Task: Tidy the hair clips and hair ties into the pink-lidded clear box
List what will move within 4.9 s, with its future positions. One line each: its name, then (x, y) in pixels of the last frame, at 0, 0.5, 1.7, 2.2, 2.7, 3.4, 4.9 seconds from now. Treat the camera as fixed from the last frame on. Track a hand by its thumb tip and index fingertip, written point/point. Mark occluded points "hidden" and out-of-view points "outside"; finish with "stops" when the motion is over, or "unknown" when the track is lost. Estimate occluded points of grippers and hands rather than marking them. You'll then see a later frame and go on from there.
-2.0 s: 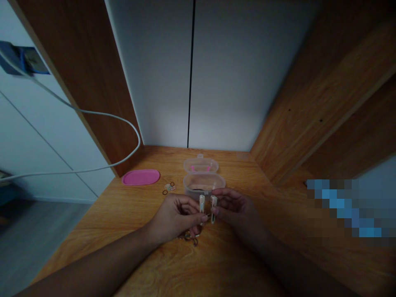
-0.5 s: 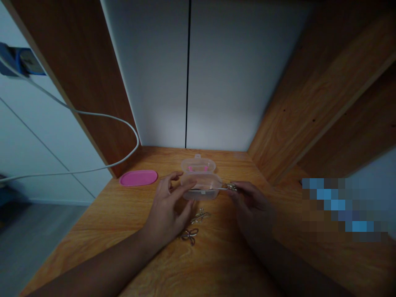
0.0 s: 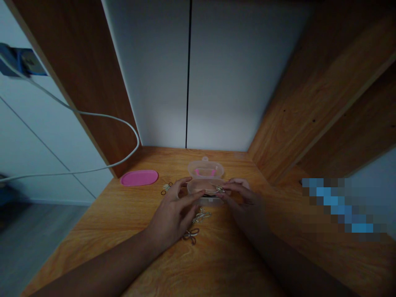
metal bow hair clip: (200, 216) (200, 216) (200, 220) (199, 200) (180, 185) (199, 207) (196, 198)
metal bow hair clip: (191, 235) (191, 235) (191, 235) (191, 235) (185, 248) (212, 209) (223, 202)
left hand: (194, 205)/(206, 193) (194, 202)/(199, 199) (192, 209)/(194, 209) (193, 206)/(196, 212) (180, 189)/(183, 192) (196, 209)/(199, 211) (199, 210)/(199, 189)
right hand: (220, 191)/(220, 187) (217, 193)/(214, 187) (206, 224)/(203, 225) (209, 217)/(214, 217) (189, 250)/(185, 244) (209, 214)/(209, 209) (224, 200)/(212, 199)

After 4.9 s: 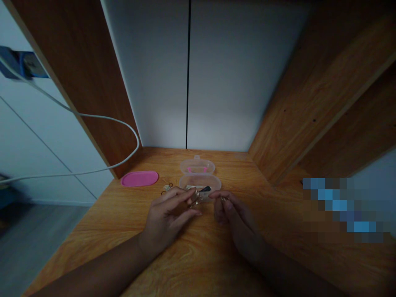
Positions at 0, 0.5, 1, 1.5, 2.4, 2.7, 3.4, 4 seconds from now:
clear plastic box with hinged lid: (200, 183) (200, 183) (200, 183) (200, 183) (200, 183) (200, 184) (206, 190) (200, 186)
metal bow hair clip: (196, 199) (192, 213) (198, 208) (196, 206) (201, 205) (212, 185) (208, 196) (202, 191)
metal bow hair clip: (223, 203) (228, 208) (211, 212) (208, 211) (205, 206) (215, 186) (211, 198) (207, 193)
left hand: (199, 211)/(199, 190) (201, 214)/(198, 214) (201, 218)/(199, 208) (197, 209)/(197, 206) (197, 209)/(203, 202) (192, 198)/(192, 179) (197, 207)/(196, 184) (171, 194)/(178, 175)
right hand: (225, 200)/(213, 200) (233, 198)/(216, 206) (212, 210)/(214, 205) (210, 214)/(212, 210) (211, 210)/(210, 207) (223, 192)/(222, 190) (216, 191)/(217, 187) (211, 198)/(212, 189)

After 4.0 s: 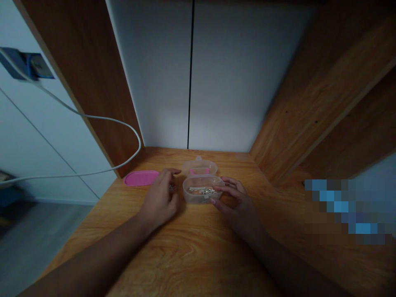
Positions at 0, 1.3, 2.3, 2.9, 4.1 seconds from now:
pink oval tray lid: (142, 178) (141, 177) (210, 216) (205, 183) (203, 185)
left hand: (173, 194)/(181, 175) (164, 182)/(161, 170) (204, 267)/(216, 265) (179, 194)/(191, 191) (192, 197)/(195, 187)
right hand: (212, 198)/(214, 189) (224, 192)/(218, 184) (217, 202)/(217, 184) (222, 193)/(217, 190) (215, 197)/(211, 193)

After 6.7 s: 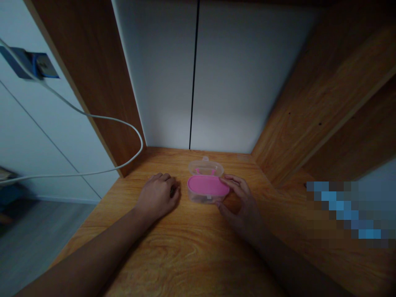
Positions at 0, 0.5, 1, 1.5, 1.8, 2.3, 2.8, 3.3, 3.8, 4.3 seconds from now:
small pink hair tie: hidden (180, 183) (194, 197) (207, 216) (208, 215) (209, 215) (209, 214) (208, 209) stops
left hand: (178, 188)/(176, 190) (177, 181)/(176, 188) (189, 196)/(189, 197) (202, 218)/(205, 218) (204, 215)/(208, 216) (203, 217)/(210, 218) (202, 215)/(207, 215) (202, 215)/(204, 216) (201, 215)/(199, 215) (202, 211)/(202, 211)
right hand: (220, 200)/(220, 180) (224, 198)/(222, 182) (217, 208)/(215, 202) (212, 220)/(206, 225) (217, 214)/(208, 219) (214, 217)/(212, 214) (214, 214)/(211, 212) (215, 210)/(213, 209) (210, 212)/(206, 210) (211, 211)/(208, 209)

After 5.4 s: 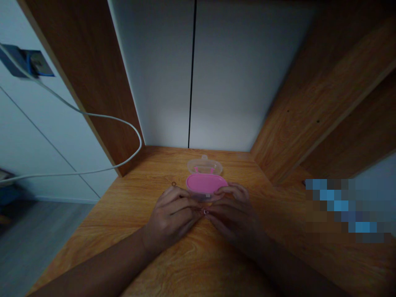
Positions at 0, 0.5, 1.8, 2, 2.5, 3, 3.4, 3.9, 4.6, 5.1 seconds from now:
clear plastic box with hinged lid: (207, 185) (207, 185) (207, 185) (207, 185) (208, 190) (211, 193) (210, 193) (208, 191) stops
pink oval tray lid: (207, 183) (207, 183) (207, 183) (207, 183) (208, 191) (212, 197) (211, 195) (210, 190) stops
small pink hair tie: (206, 212) (205, 213) (206, 215) (211, 200) (224, 189) (223, 191) (222, 189) hidden hidden hidden
left hand: (202, 214)/(204, 215) (201, 217)/(206, 217) (200, 216)/(206, 215) (197, 205)/(204, 196) (198, 206)/(201, 200) (202, 212)/(202, 208) (200, 209)/(200, 205) (182, 200)/(186, 178) (170, 193)/(171, 192) (176, 194)/(173, 195)
right hand: (208, 211)/(206, 210) (207, 213)/(204, 211) (209, 215)/(207, 212) (214, 203)/(214, 200) (224, 188)/(224, 186) (222, 189)/(224, 187) (224, 187)/(226, 185) (211, 207)/(213, 184) (216, 203)/(215, 182) (215, 203)/(215, 182)

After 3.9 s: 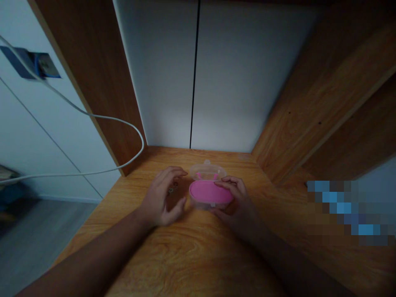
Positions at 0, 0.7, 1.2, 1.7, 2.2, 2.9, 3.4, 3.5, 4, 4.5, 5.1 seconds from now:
small pale green hair tie: hidden (173, 191) (174, 193) (174, 196) (174, 194) (182, 181) (209, 208) (209, 209) (217, 199) (224, 192) (226, 192)
left hand: (185, 200)/(188, 179) (173, 193)/(173, 192) (178, 194)/(175, 195) (177, 186)/(175, 190) (176, 196)/(175, 193) (181, 179)/(181, 182) (209, 213)/(205, 209) (209, 213)/(204, 211) (209, 215)/(206, 213) (197, 201)/(202, 190) (180, 196)/(190, 189)
right hand: (213, 208)/(215, 185) (217, 204)/(216, 183) (216, 204)/(217, 182) (216, 204)/(217, 183) (219, 202)/(218, 183) (221, 206)/(217, 189) (214, 213)/(212, 211) (213, 216)/(211, 213) (211, 216)/(209, 214) (224, 191)/(225, 188) (227, 190)/(227, 188)

